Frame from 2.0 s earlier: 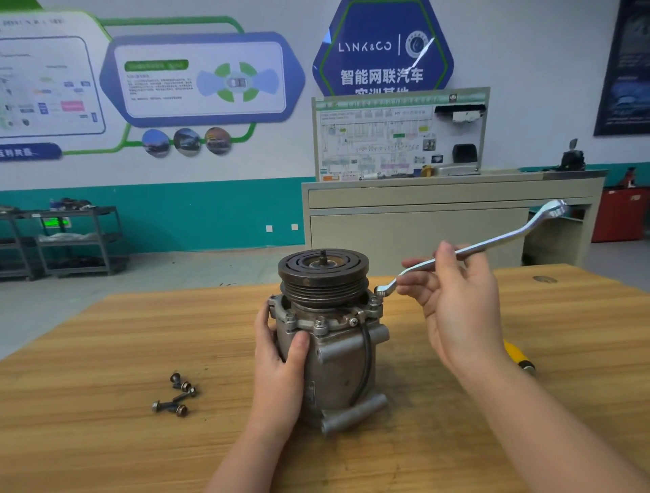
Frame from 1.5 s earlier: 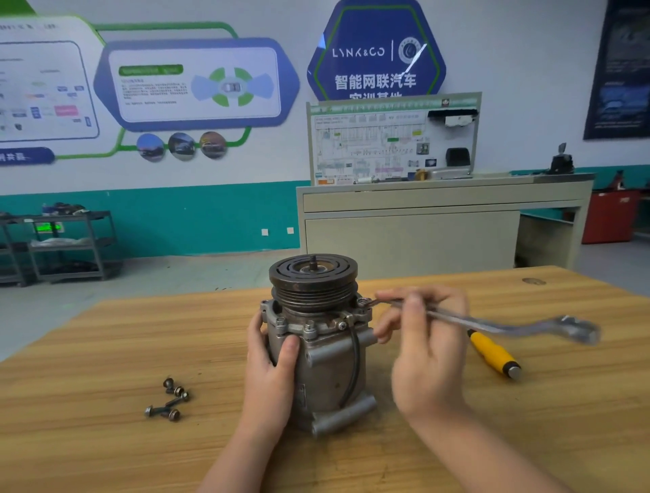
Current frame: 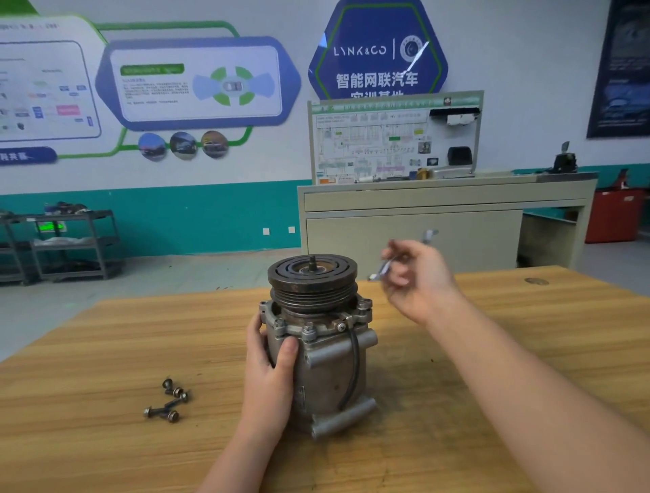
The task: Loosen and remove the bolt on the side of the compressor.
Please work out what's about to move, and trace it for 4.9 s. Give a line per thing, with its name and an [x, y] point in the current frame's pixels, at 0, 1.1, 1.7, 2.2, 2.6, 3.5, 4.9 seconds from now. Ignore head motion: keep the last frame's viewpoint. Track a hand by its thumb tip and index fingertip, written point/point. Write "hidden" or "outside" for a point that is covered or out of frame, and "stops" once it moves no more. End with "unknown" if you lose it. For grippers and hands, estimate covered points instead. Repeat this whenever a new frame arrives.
silver offset ring wrench: [402, 255] [431, 283] [417, 282] [420, 282] [431, 281] [440, 274] [431, 301]
left hand: [294, 340]/[273, 303] [292, 340]/[272, 305] [293, 332]/[269, 301] [316, 334]/[312, 317] [315, 335]/[315, 319] [319, 335]/[321, 319] [190, 388]/[149, 402]
right hand: [389, 246]/[389, 248] [371, 304]/[374, 291] [355, 313]/[355, 310] [352, 304]/[353, 310] [360, 301]/[362, 303] [370, 290]/[370, 286] [404, 281]/[390, 285]

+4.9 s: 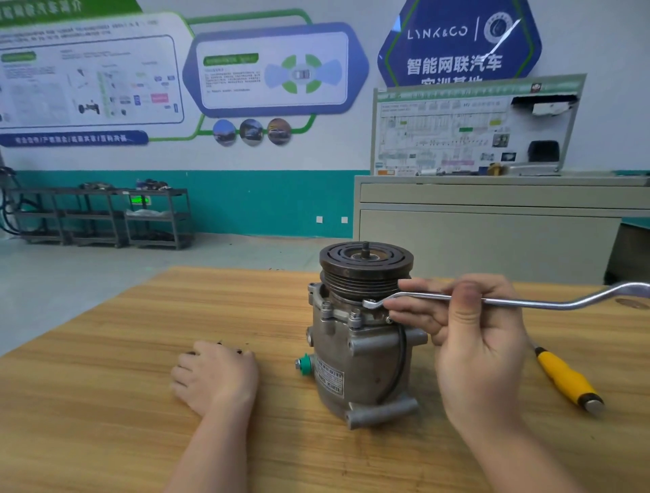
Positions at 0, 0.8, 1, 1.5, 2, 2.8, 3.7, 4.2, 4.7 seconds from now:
silver offset ring wrench: [503, 302] [390, 341] [499, 342] [511, 281] [493, 232] [509, 368] [542, 270] [547, 344] [498, 254]
metal compressor with pulley: [364, 335] [345, 333] [340, 338] [345, 357] [347, 336] [355, 347] [353, 344] [351, 345] [346, 342]
left hand: [239, 354]/[204, 360] [321, 281]/[333, 279] [327, 289]/[327, 287] [358, 327]/[289, 286] [325, 328]/[302, 289] [341, 338]/[310, 300] [336, 339]/[311, 306] [336, 339]/[303, 303] [337, 340]/[304, 294]
right hand: [472, 276]/[453, 279] [344, 310]/[347, 301] [441, 295]/[422, 291] [494, 276]/[491, 277] [493, 224]/[475, 227] [449, 319]/[434, 305] [501, 260]/[487, 265] [493, 301]/[463, 301] [494, 243]/[477, 243]

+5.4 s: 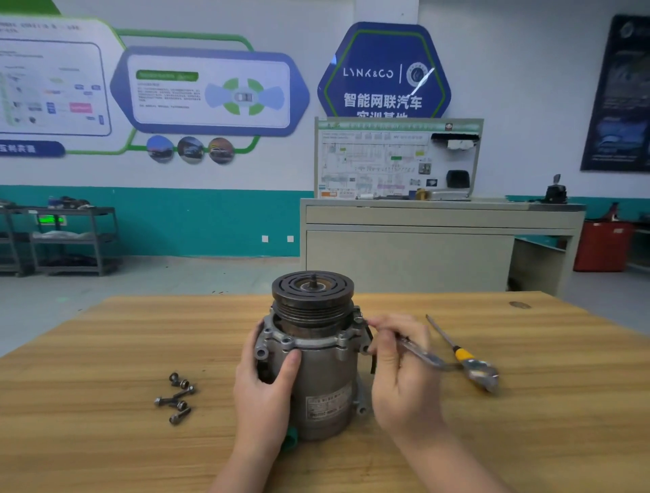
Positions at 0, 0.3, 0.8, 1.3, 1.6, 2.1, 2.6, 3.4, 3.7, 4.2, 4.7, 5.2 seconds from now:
silver offset ring wrench: [421, 354] [402, 292] [434, 282] [439, 336] [402, 292] [430, 295] [436, 300] [380, 294] [404, 275] [435, 283] [382, 315] [417, 296]
right hand: [387, 327]/[372, 319] [398, 284]/[393, 285] [423, 276]/[416, 280] [400, 312]/[393, 304] [396, 291]/[396, 287] [421, 287]/[414, 289] [393, 293]/[398, 296] [373, 292]/[374, 291] [396, 273]/[394, 271] [392, 286]/[395, 289] [359, 309]/[357, 306] [399, 297]/[405, 288]

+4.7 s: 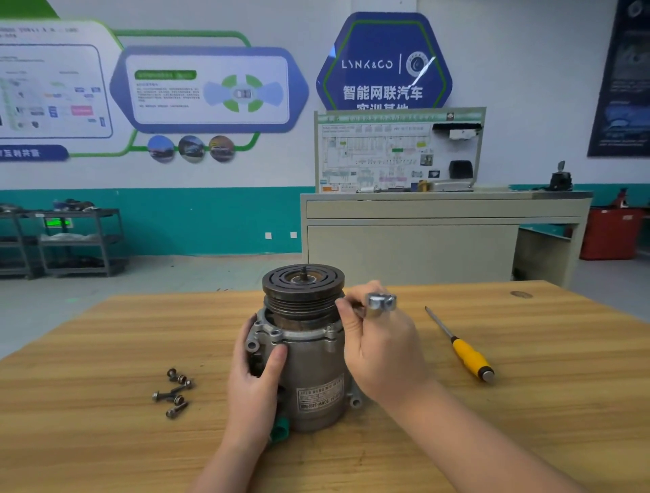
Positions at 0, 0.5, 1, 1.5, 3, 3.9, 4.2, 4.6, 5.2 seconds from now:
silver offset ring wrench: [369, 306] [409, 287] [425, 268] [340, 336] [363, 357] [407, 274] [421, 261] [391, 266] [412, 279]
metal compressor with pulley: [307, 349] [306, 349] [306, 349] [306, 349] [306, 348] [323, 327] stops
left hand: [281, 349]/[259, 315] [283, 346]/[258, 316] [284, 344]/[257, 317] [285, 345]/[261, 315] [312, 353]/[240, 322] [343, 324]/[281, 280] [347, 319]/[274, 268] [349, 331]/[277, 279] [347, 328]/[275, 284]
right hand: [345, 300]/[345, 298] [392, 289]/[397, 279] [409, 262]/[402, 269] [336, 320]/[337, 315] [334, 324]/[347, 325] [403, 265]/[395, 267] [401, 258]/[392, 262] [362, 273]/[359, 272] [406, 272]/[395, 270]

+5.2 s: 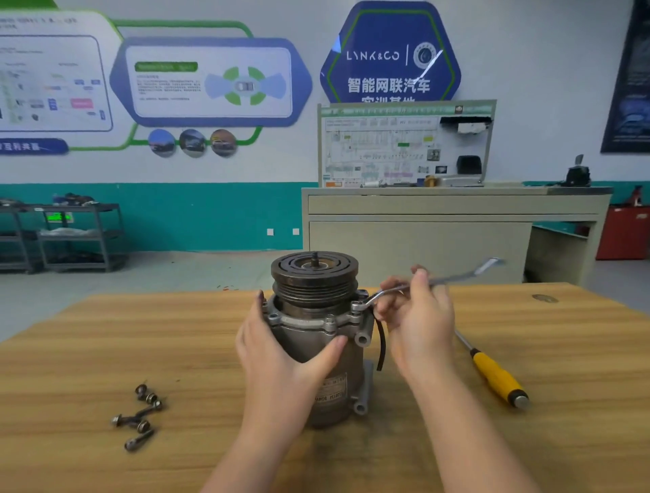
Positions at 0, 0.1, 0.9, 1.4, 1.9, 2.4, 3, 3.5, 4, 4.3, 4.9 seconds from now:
silver offset ring wrench: [429, 283] [413, 281] [328, 336] [433, 280] [450, 285] [441, 312] [416, 276] [329, 339] [376, 282] [451, 254] [373, 359]
metal compressor with pulley: [320, 341] [320, 341] [316, 341] [316, 343] [313, 343] [308, 345] [302, 347] stops
left hand: [347, 345]/[260, 287] [346, 348]/[262, 287] [341, 346]/[274, 302] [300, 327]/[263, 295] [275, 320]/[271, 299] [259, 316]/[261, 298] [261, 322]/[251, 297] [263, 321]/[258, 302] [256, 326]/[255, 305] [265, 326]/[257, 303] [266, 324]/[253, 304]
right hand: [422, 273]/[408, 271] [411, 270]/[398, 266] [334, 308]/[330, 311] [434, 270]/[421, 268] [408, 271]/[390, 275] [389, 290]/[359, 288] [416, 263]/[404, 267] [316, 314]/[319, 312] [377, 275]/[364, 274] [433, 237]/[423, 249] [325, 315]/[333, 317]

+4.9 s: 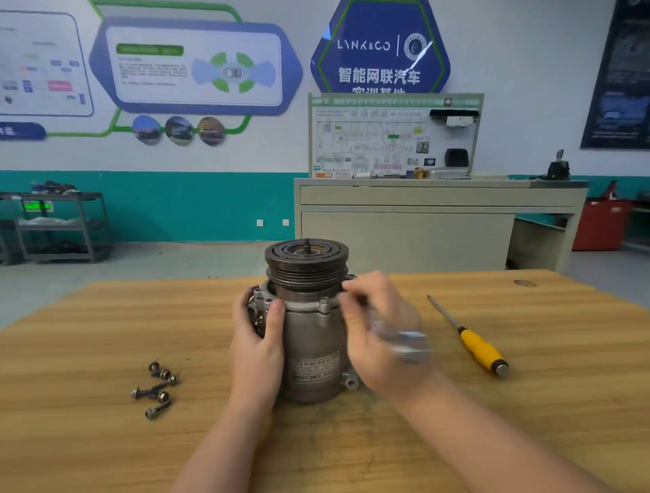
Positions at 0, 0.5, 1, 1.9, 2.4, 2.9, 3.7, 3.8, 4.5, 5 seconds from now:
silver offset ring wrench: [381, 325] [410, 249] [359, 270] [427, 236] [446, 311] [404, 236] [428, 261] [384, 261] [387, 322] [393, 250]
right hand: [339, 289]/[345, 291] [403, 242]/[394, 244] [336, 273]/[340, 278] [404, 232]/[401, 237] [403, 282]/[399, 278] [399, 230]/[392, 233] [406, 262]/[410, 254] [382, 258]/[385, 254] [354, 293]/[354, 284] [386, 247]/[389, 247]

